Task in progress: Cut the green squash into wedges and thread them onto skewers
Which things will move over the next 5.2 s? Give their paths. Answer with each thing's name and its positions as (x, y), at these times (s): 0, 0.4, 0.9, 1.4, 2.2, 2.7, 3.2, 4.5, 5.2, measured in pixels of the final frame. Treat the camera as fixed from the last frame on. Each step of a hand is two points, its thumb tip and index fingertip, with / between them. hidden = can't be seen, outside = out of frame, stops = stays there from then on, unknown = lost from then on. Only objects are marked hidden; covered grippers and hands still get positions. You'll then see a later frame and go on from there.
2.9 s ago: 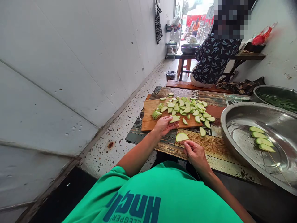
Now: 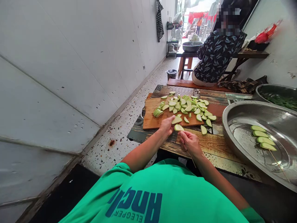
bamboo skewer with squash wedge: (179, 128) (182, 126) (179, 127) (183, 126) (171, 130) (173, 125) (175, 121) (185, 133) (188, 132)
green squash wedge: (177, 120) (179, 117) (177, 119) (180, 116) (162, 121) (124, 115) hidden hidden hidden
left hand: (177, 115)/(176, 117) (176, 114)/(178, 115) (177, 113)/(177, 116) (177, 114)/(179, 115) (160, 120)/(162, 122) (123, 116)/(126, 119) (123, 115)/(118, 113) (185, 125)/(187, 129) (162, 115)/(163, 111)
right hand: (180, 131)/(178, 135) (182, 130)/(180, 134) (183, 137)/(179, 139) (187, 137)/(183, 135) (174, 142)/(174, 142) unknown

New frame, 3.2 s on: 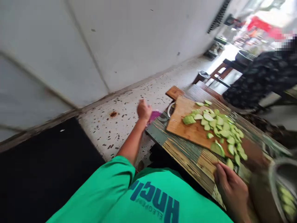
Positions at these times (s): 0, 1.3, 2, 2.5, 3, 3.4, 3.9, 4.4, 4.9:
bamboo skewer with squash wedge: (217, 149) (221, 168) (222, 167) (221, 168) (216, 166) (214, 166) (216, 168) stops
green squash wedge: hidden hidden hidden (205, 131) (208, 135) (210, 134) (211, 133) stops
left hand: (151, 103)/(147, 99) (230, 162)/(225, 165) (196, 128)/(198, 124) (204, 132)/(205, 131) (209, 134)/(207, 129) (207, 133)/(208, 129) (209, 131)/(212, 129) (211, 131)/(213, 130) (212, 132)/(215, 130)
right hand: (218, 167)/(211, 164) (218, 183)/(208, 179) (223, 178)/(215, 175) (221, 179)/(214, 175) (217, 178)/(210, 173) (216, 178)/(208, 174) (218, 180)/(210, 174) stops

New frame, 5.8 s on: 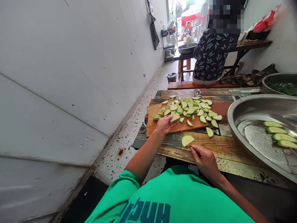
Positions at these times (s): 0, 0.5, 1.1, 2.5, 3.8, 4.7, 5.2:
bamboo skewer with squash wedge: (187, 141) (187, 139) (184, 138) (184, 136) (184, 132) (185, 129) (188, 133)
left hand: (173, 116)/(173, 114) (176, 115)/(174, 115) (175, 111)/(176, 113) (178, 114)/(179, 114) (178, 115)/(180, 116) (185, 121)/(187, 123) (188, 126)/(189, 129)
right hand: (192, 149)/(187, 147) (190, 147)/(185, 147) (188, 146)/(184, 146) (187, 142)/(185, 145) (186, 139)/(182, 139) (185, 137)/(181, 138) (187, 139)/(184, 140)

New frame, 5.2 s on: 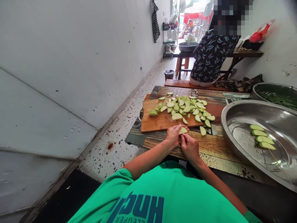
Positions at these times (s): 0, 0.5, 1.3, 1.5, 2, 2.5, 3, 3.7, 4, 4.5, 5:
green squash wedge: (177, 116) (174, 118) (179, 122) (178, 122) (178, 123) (177, 118) (175, 123) (177, 125) stops
left hand: (183, 124)/(184, 127) (173, 112)/(176, 113) (178, 116)/(181, 119) (178, 116)/(180, 119) (177, 117)/(179, 120) (171, 115)/(180, 120) (173, 117)/(176, 119) (174, 119)/(179, 120) (154, 115)/(154, 113) (154, 117)/(155, 116) (160, 118)/(162, 109)

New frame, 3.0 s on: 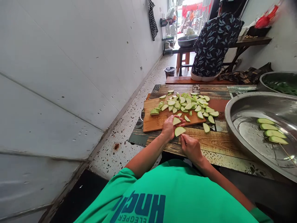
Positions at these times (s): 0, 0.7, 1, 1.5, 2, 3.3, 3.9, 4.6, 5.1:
green squash wedge: hidden hidden hidden hidden (163, 111) (168, 118) stops
left hand: (174, 115)/(178, 117) (176, 117)/(180, 118) (155, 114)/(155, 113) (155, 116)/(156, 115) (162, 116)/(163, 108) (167, 112)/(164, 108) (165, 105)/(167, 95) unknown

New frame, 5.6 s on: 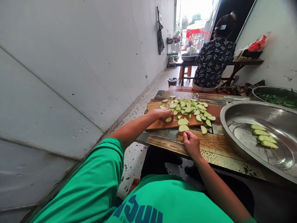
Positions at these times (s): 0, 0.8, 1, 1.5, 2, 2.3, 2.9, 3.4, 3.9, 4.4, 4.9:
bamboo skewer with squash wedge: (184, 129) (174, 137) (173, 137) (173, 137) (172, 137) (172, 137) (172, 137) (172, 136) stops
green squash wedge: (183, 122) (171, 132) (170, 131) (170, 130) (169, 130) (169, 130) (169, 130) (169, 130) stops
green squash wedge: (169, 119) (164, 114) stops
left hand: (167, 121)/(173, 119) (160, 115)/(161, 114) (161, 115)/(161, 114) (161, 115)/(161, 114) (161, 115)/(161, 114) (160, 116)/(161, 114) (160, 116)/(161, 114) stops
right hand: (184, 132)/(181, 134) (176, 143)/(174, 144) (174, 142)/(173, 143) (174, 141)/(173, 144) (174, 141)/(173, 145) (174, 141)/(173, 146) (174, 141)/(173, 144) (174, 141)/(172, 144) (172, 139)/(171, 142) stops

